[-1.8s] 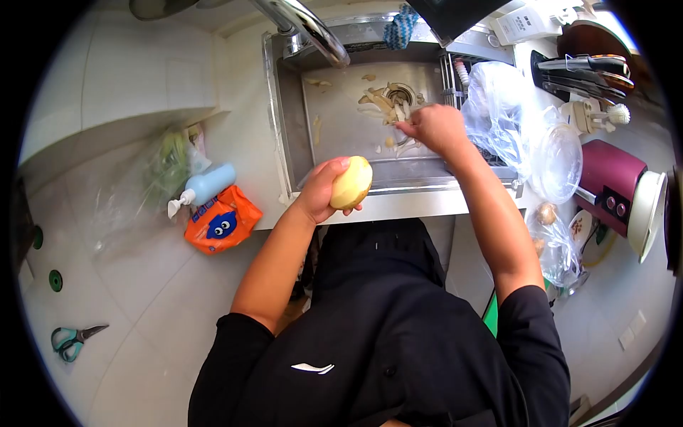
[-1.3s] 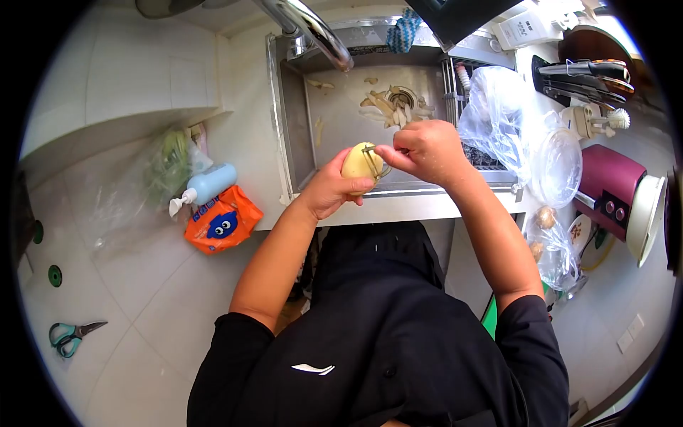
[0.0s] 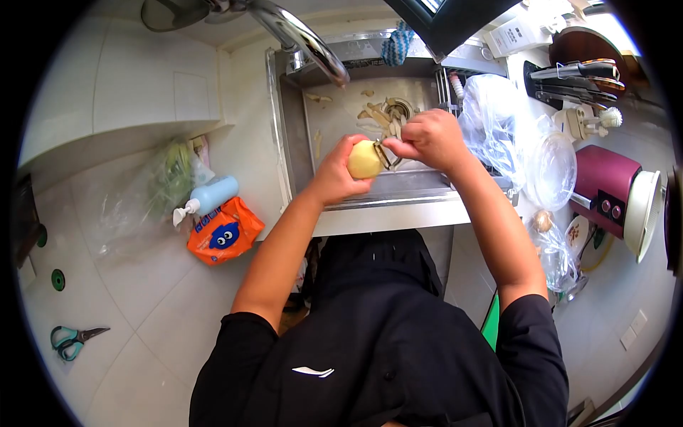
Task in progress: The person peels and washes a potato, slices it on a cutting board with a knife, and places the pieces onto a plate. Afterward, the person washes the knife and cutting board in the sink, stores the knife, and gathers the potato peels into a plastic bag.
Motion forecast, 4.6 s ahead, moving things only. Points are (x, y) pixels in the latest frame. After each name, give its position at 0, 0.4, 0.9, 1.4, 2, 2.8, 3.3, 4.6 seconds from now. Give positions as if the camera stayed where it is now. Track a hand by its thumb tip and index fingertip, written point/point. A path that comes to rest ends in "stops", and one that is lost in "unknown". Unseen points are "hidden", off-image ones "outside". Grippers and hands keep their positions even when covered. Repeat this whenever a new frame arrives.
peeled yellow potato: (364, 160) (359, 164) (359, 156) (355, 170) (350, 166) (362, 156) (395, 169) (368, 178)
metal Y-shaped peeler: (388, 155) (398, 137) (368, 155) (414, 145) (421, 147) (416, 136) (424, 125) (387, 179)
left hand: (372, 180)/(367, 143) (365, 188)/(362, 146) (373, 175)/(365, 140) (361, 187)/(364, 149) (353, 176)/(353, 142) (348, 143)/(368, 138) (370, 138)/(393, 138) (358, 150)/(380, 167)
right hand: (389, 145)/(415, 143) (403, 129)/(420, 140) (377, 140)/(403, 149) (413, 139)/(433, 147) (420, 138)/(439, 149) (422, 131)/(429, 147) (411, 133)/(423, 146) (393, 173)/(421, 178)

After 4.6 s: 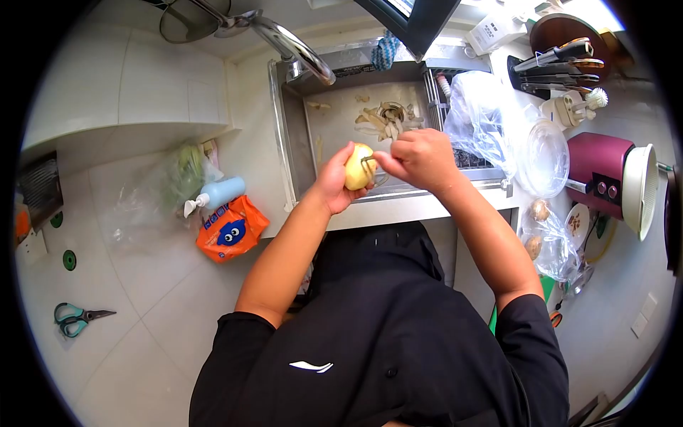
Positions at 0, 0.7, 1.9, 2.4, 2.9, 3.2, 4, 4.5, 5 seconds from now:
peeled yellow potato: (360, 167) (362, 168) (368, 174) (363, 164) (362, 174) (357, 162) (353, 152) (340, 152) (344, 158)
metal Y-shaped peeler: (372, 162) (383, 151) (382, 162) (378, 153) (414, 139) (373, 149) (362, 147) (386, 135) (400, 133)
left hand: (350, 142)/(370, 157) (353, 147)/(372, 154) (374, 198)/(375, 162) (376, 187)/(362, 158) (364, 190)/(365, 156) (359, 177)/(356, 145) (352, 166)/(347, 135) (353, 168)/(339, 139) (356, 179)/(351, 144)
right hand: (378, 156)/(404, 160) (388, 145)/(411, 153) (384, 149)/(404, 147) (380, 143)/(407, 146) (413, 128)/(434, 136) (376, 139)/(400, 146) (367, 135)/(391, 143) (390, 125)/(408, 137) (395, 123)/(416, 131)

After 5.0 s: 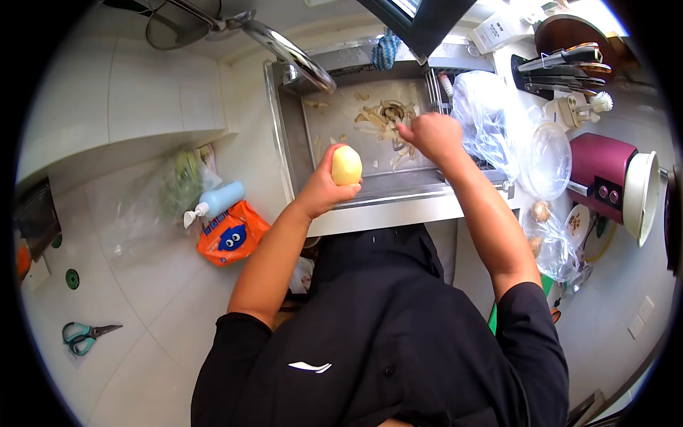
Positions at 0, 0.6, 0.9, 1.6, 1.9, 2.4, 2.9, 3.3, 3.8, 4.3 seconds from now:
peeled yellow potato: (346, 167) (324, 135) (328, 98) (337, 133) (373, 116) (366, 131) (360, 146) (360, 143) (333, 134) (373, 114)
metal Y-shaped peeler: (402, 139) (390, 118) (378, 129) (352, 100) (392, 119) (379, 118) (365, 117) (366, 117) (351, 109) (400, 95)
left hand: (358, 188)/(352, 151) (340, 145)/(328, 123) (334, 112)/(324, 84) (347, 127)/(336, 122) (379, 102)/(363, 98) (329, 110)/(334, 111) (353, 119)/(360, 122) (363, 113)/(366, 120) (326, 115)/(331, 118) (366, 98)/(368, 104)
right hand: (397, 129)/(419, 136) (391, 117)/(395, 123) (377, 133)/(371, 137) (355, 97)/(353, 113) (388, 117)/(383, 124) (334, 107)/(346, 111) (366, 123)/(368, 120) (383, 126)/(372, 115) (349, 103)/(345, 108) (392, 107)/(398, 107)

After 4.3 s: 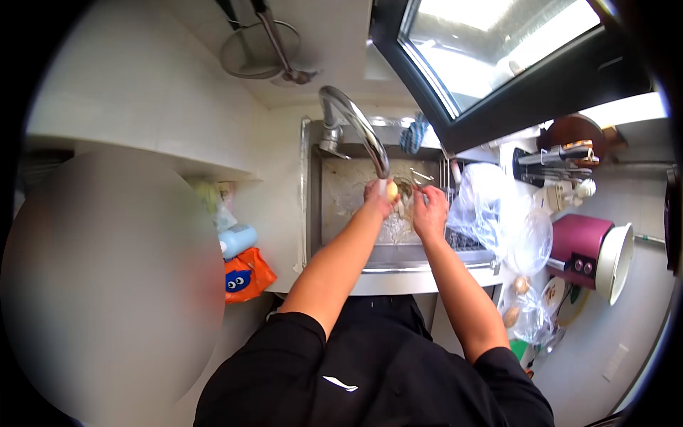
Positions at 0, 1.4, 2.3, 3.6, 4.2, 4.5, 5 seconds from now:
peeled yellow potato: (391, 191) (397, 194) (395, 195) (492, 235) (508, 345) (406, 230) (485, 293)
metal Y-shaped peeler: (420, 180) (300, 13) stops
left hand: (387, 175)/(388, 180) (402, 170)/(403, 180) (388, 177)/(391, 179) (408, 208)/(447, 209) (518, 358)/(531, 297) (419, 237)/(412, 207) (486, 304)/(484, 288)
right hand: (415, 191)/(419, 192) (335, 26)/(309, 13) (367, 165)/(373, 156) (464, 257)/(509, 206) (542, 374)/(563, 315) (429, 266)/(446, 243) (459, 386)/(463, 381)

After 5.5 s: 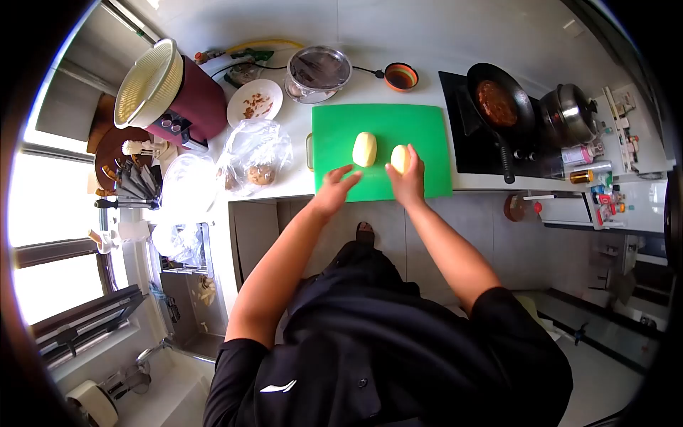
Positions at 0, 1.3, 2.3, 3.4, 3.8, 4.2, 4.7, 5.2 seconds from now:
cleaver with orange patterned handle: hidden (112, 190) (176, 310) (195, 327) (195, 321) (191, 322) (197, 310) (193, 313)
left hand: (356, 172)/(349, 165) (186, 343)/(188, 339) (172, 337)/(168, 339) (193, 333)/(194, 330) (195, 328)/(196, 325) (177, 307)/(186, 314) (183, 312)/(187, 309) (189, 314)/(190, 312)
right hand: (387, 166)/(411, 144) (104, 187)/(111, 184) (164, 298)/(170, 296) (183, 328)/(191, 322) (193, 320)/(197, 320) (178, 312)/(189, 322) (177, 315)/(196, 319) (171, 340)/(170, 336)

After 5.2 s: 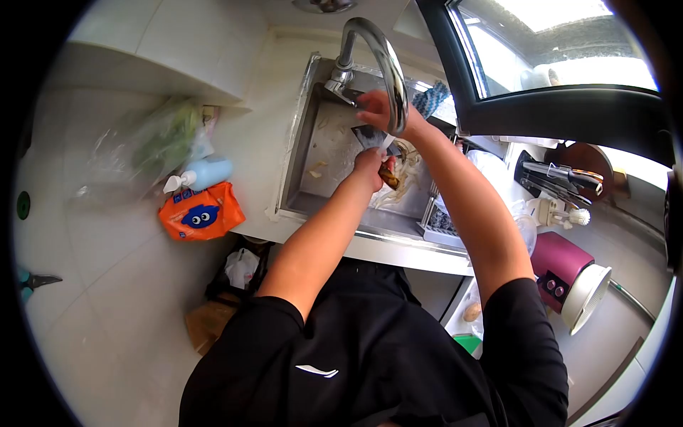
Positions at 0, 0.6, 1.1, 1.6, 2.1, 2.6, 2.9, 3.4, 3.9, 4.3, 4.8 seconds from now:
cleaver with orange patterned handle: (374, 142) (368, 160) (416, 189) (425, 234) (464, 350) (424, 385) stops
pull-out dish drawer: hidden hidden hidden hidden (370, 384) (370, 384) (370, 384) (372, 390) (367, 396) (342, 393) (330, 397)
left hand: (382, 151)/(383, 150) (370, 183)/(368, 170) (377, 196)/(374, 177) (365, 198)/(366, 187) (419, 217)/(412, 192) (469, 295)/(469, 276) (481, 328)/(483, 320) (430, 379)/(436, 370) (389, 403)/(389, 395) (369, 390)/(370, 384) (376, 378)/(376, 372)
right hand: (361, 114)/(365, 103) (380, 173)/(381, 169) (421, 231)/(419, 217) (420, 263)/(418, 249) (438, 372)/(446, 368) (411, 387)/(415, 388) (405, 394)/(405, 393) (374, 411)/(381, 401) (369, 405)/(371, 401) (345, 400)/(343, 397) (329, 399)/(325, 397)

